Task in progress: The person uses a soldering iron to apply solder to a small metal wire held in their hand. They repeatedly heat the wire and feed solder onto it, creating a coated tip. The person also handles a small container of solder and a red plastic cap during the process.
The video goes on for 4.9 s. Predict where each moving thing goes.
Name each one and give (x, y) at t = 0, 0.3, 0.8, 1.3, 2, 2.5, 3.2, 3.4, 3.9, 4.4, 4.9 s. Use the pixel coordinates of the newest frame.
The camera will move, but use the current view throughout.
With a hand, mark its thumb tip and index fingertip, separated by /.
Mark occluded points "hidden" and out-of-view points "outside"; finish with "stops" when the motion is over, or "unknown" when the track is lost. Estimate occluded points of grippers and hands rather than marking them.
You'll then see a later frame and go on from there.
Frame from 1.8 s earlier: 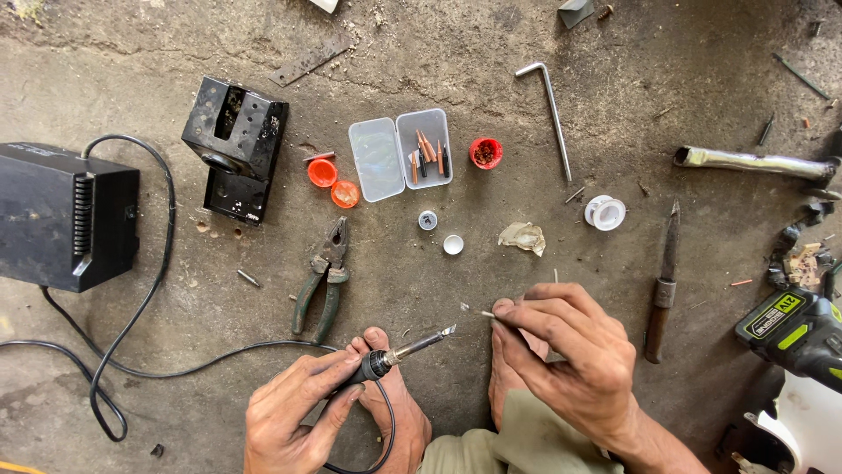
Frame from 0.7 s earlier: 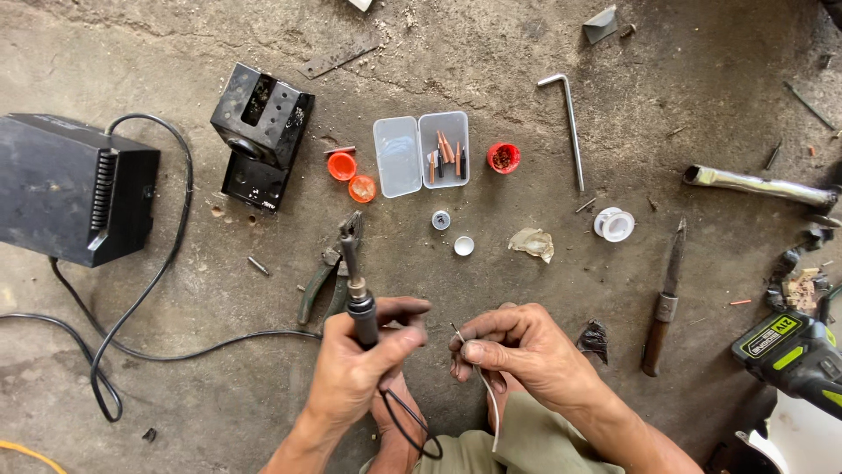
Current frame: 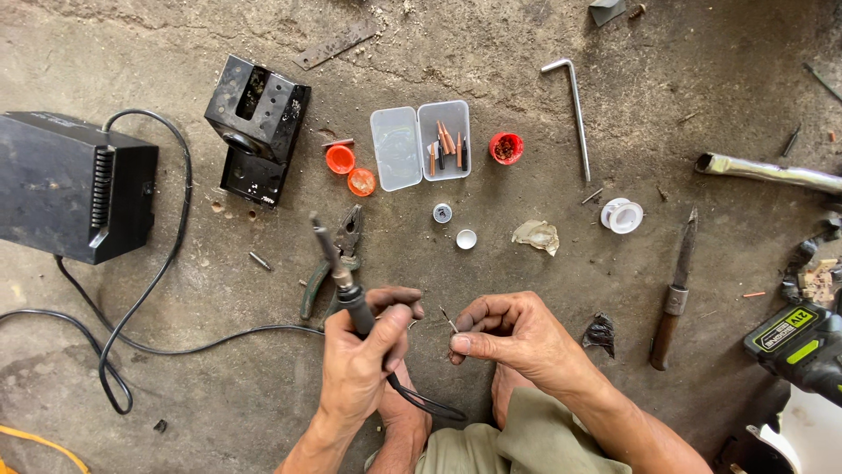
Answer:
soldering iron: (351, 298) (379, 309) (357, 304) (376, 313) (359, 291) (334, 295) (236, 307) (207, 312) (222, 315) (284, 285) (278, 279)
short thin wire: (454, 329) (445, 335) (438, 321) (439, 322) (430, 318) (462, 272) (556, 245) (546, 206) (487, 247) (385, 205) (382, 198)
left hand: (403, 312)/(418, 297) (431, 325)/(438, 320) (409, 312)/(419, 310) (424, 316)/(424, 310) (411, 309)/(414, 310) (372, 301)/(368, 278) (241, 355)/(285, 348) (297, 386)/(239, 343) (185, 364)/(188, 344) (275, 316)/(263, 300) (269, 312)/(256, 297)
right hand: (452, 344)/(454, 343) (452, 344)/(435, 334) (434, 332)/(447, 329) (435, 336)/(435, 321) (429, 328)/(437, 324) (462, 283)/(465, 271) (549, 249)/(548, 240) (546, 214)/(550, 200) (486, 250)/(492, 242) (388, 208)/(390, 201) (386, 201)/(388, 194)

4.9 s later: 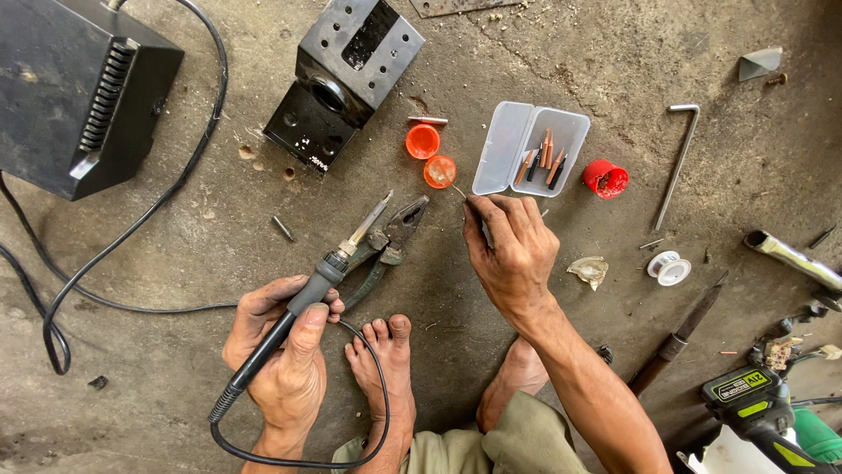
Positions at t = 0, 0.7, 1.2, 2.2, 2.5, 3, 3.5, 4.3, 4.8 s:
soldering iron: (330, 269) (338, 282) (424, 288) (578, 265) stops
short thin wire: (466, 199) (525, 251) (678, 314) (671, 293) (684, 302) (687, 305) (702, 303) (704, 302) (711, 306)
left hand: (319, 310)/(297, 284) (286, 296)/(316, 287) (409, 319)/(391, 284) (567, 271)/(558, 260) (567, 267)/(558, 255) (569, 271)/(558, 258) (571, 270)/(561, 259) (564, 267)/(553, 259) (573, 268)/(563, 257)
right hand: (468, 203)/(475, 197) (527, 256)/(523, 253) (652, 305)/(656, 308) (648, 278)/(669, 303) (650, 282)/(674, 306) (653, 283)/(677, 305) (710, 309)/(709, 307) (712, 318)/(714, 299) (713, 323)/(712, 303)

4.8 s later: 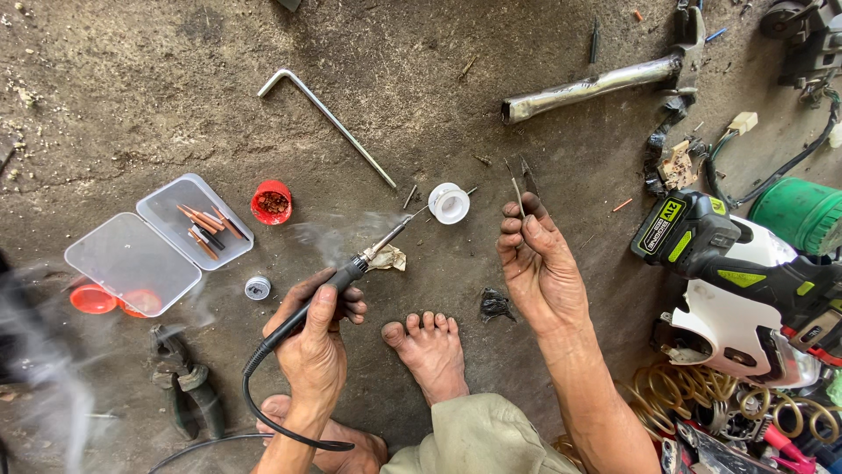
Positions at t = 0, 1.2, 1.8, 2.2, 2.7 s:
soldering iron: (354, 269) (273, 401) (274, 403) (274, 404) (280, 398)
short thin wire: (521, 207) (400, 372) stops
left hand: (330, 291)/(333, 275) (216, 441)/(250, 400) (213, 439)/(249, 401) (214, 443)/(249, 404) (221, 441)/(251, 397)
right hand: (527, 226)/(525, 199) (405, 382)/(411, 366) stops

